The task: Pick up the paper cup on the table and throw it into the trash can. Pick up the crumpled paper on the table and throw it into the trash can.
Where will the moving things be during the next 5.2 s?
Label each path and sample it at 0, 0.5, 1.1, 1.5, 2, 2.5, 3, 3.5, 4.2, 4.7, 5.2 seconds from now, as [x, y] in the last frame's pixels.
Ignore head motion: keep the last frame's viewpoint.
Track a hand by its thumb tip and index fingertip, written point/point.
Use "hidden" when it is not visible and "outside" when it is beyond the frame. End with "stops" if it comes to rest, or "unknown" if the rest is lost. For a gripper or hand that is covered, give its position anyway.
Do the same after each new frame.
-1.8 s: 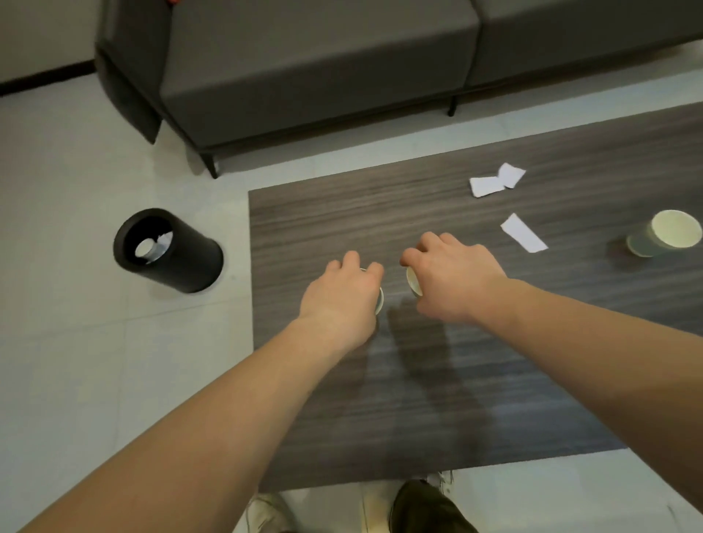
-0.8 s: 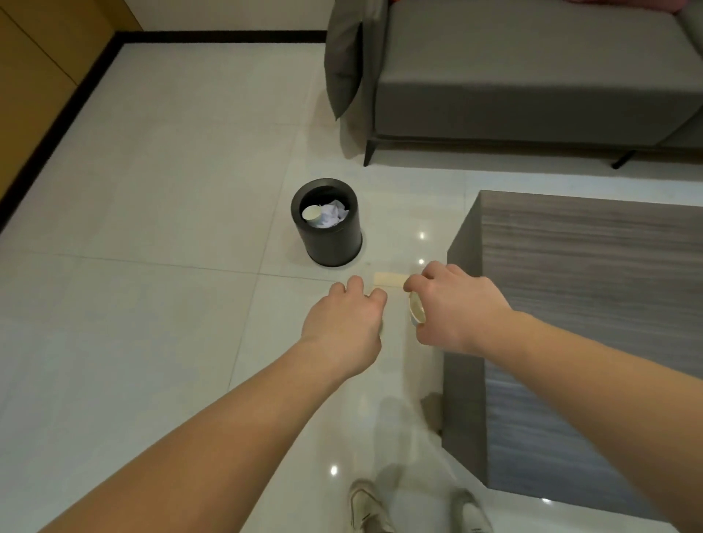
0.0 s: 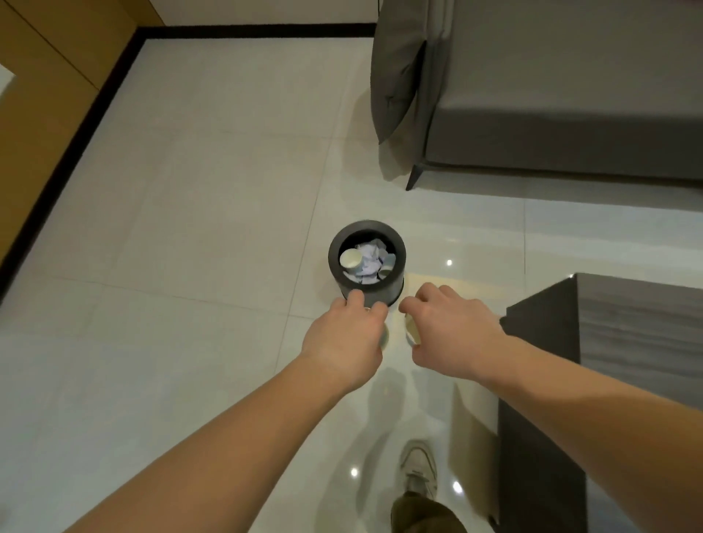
blue and white paper cup: [383, 334] [366, 247] [352, 221] [359, 227] [364, 218] [364, 218] hidden hidden hidden hidden hidden
blue and white paper cup: [413, 329] [390, 247] [367, 228] [371, 238] [368, 230] [377, 207] hidden hidden hidden hidden hidden
left hand: [368, 335]/[372, 314] [360, 253]/[362, 235] [350, 230]/[354, 217] [351, 241]/[359, 225] [362, 241]/[363, 224] [366, 221]/[372, 206] [409, 193]/[423, 175] [702, 285]/outside outside unknown
right hand: [417, 338]/[406, 306] [393, 251]/[386, 230] [357, 232]/[362, 216] [371, 242]/[366, 225] [369, 240]/[367, 229] [382, 216]/[380, 204] [441, 190]/[448, 172] outside unknown

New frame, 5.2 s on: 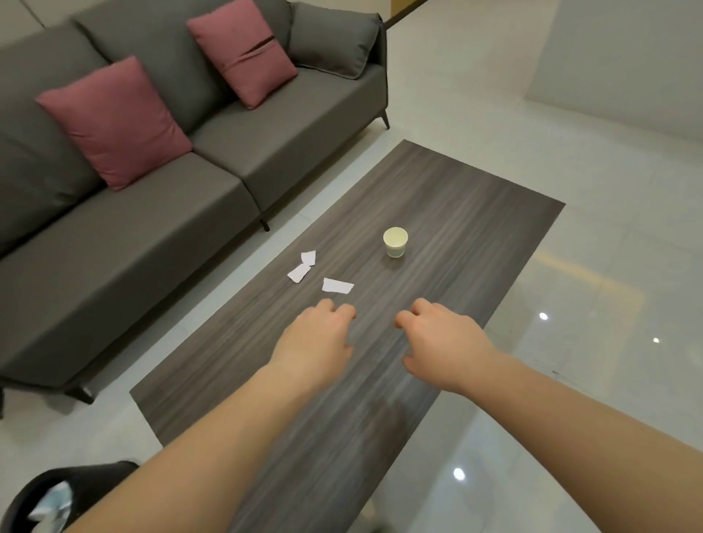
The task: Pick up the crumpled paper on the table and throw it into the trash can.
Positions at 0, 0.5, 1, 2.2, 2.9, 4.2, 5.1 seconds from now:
crumpled white paper: [303, 266] [303, 266] [303, 266] [312, 257] [317, 268] [239, 391] outside
white paper strip: [337, 286] [337, 286] [337, 286] [335, 292] [337, 295] hidden outside
left hand: [346, 338]/[350, 310] [313, 283]/[314, 260] [308, 273]/[306, 253] [305, 269]/[311, 256] [307, 267]/[308, 267] [231, 392]/[229, 389] outside
right hand: [406, 343]/[399, 320] [375, 272]/[364, 258] [341, 270]/[329, 262] [335, 284]/[319, 284] [339, 287]/[328, 289] [256, 361]/[248, 370] outside

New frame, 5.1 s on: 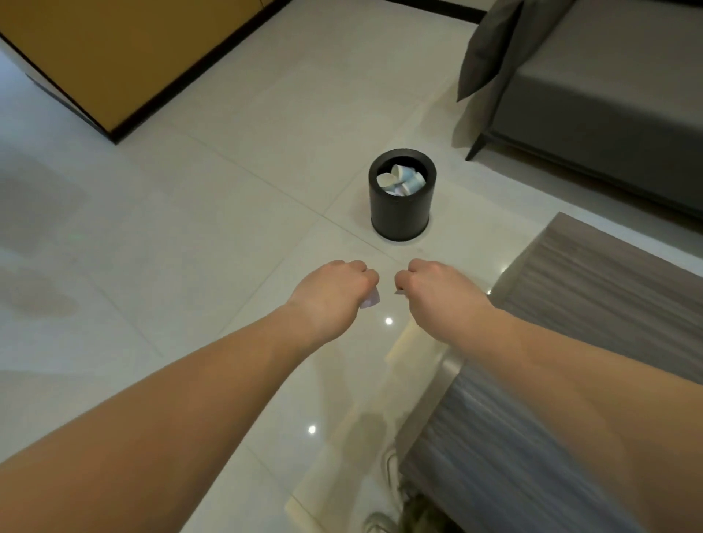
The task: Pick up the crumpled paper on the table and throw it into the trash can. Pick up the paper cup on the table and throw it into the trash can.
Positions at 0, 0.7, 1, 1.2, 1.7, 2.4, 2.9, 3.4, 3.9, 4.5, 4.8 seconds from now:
crumpled white paper: [370, 297] [319, 192] [321, 153] [347, 136] [389, 113] [403, 159] [401, 160] hidden hidden hidden hidden
white paper strip: [400, 291] [350, 195] [355, 161] [368, 145] [403, 118] [407, 162] hidden hidden hidden hidden hidden
left hand: [338, 292]/[363, 297] [295, 192]/[308, 194] [304, 149]/[313, 153] [329, 130]/[339, 136] [379, 105]/[384, 110] [402, 153]/[402, 157] [399, 153]/[402, 155] [431, 111]/[433, 115] [509, 38]/[516, 43] [650, 66]/[658, 80] outside
right hand: [416, 288]/[401, 285] [360, 195]/[354, 196] [367, 162]/[360, 160] [380, 146]/[373, 145] [414, 120]/[409, 115] [410, 161]/[411, 157] [411, 163]/[413, 159] [452, 121]/[448, 118] [543, 63]/[538, 59] [693, 136]/[688, 131] outside

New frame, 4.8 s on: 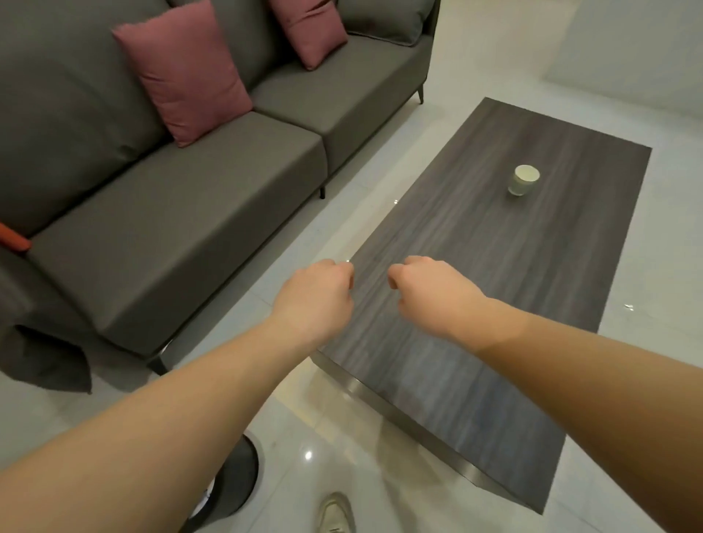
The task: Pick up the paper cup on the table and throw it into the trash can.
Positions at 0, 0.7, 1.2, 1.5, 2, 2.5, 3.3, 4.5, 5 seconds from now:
blue and white paper cup: [524, 179] [524, 179] [524, 179] [524, 179] [524, 179] [524, 179] [524, 179] [524, 179] [522, 165]
left hand: [337, 285]/[345, 285] [459, 303]/[462, 305] [540, 331]/[540, 331] [622, 356]/[616, 350] [660, 330]/[656, 327] [655, 242]/[651, 242] [635, 184]/[626, 184] [529, 174]/[509, 163] [528, 170]/[511, 160]
right hand: [410, 291]/[398, 285] [538, 319]/[525, 310] [643, 360]/[619, 346] outside/[696, 375] outside outside [689, 180]/[672, 181] [529, 173]/[508, 159] [535, 164]/[516, 156]

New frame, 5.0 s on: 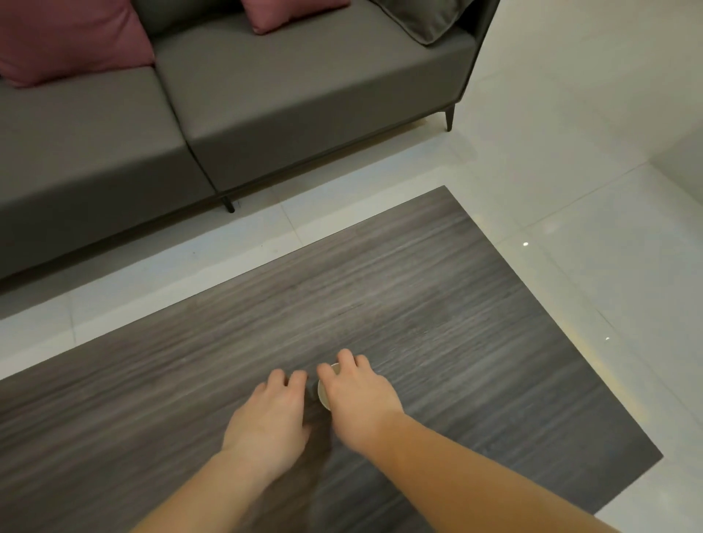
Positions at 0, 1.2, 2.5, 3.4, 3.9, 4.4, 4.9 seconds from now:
blue and white paper cup: [327, 390] [272, 398] outside hidden outside outside outside
left hand: [311, 420]/[307, 374] [252, 426]/[241, 379] unknown
right hand: [345, 409]/[327, 369] [286, 412]/[260, 373] outside unknown

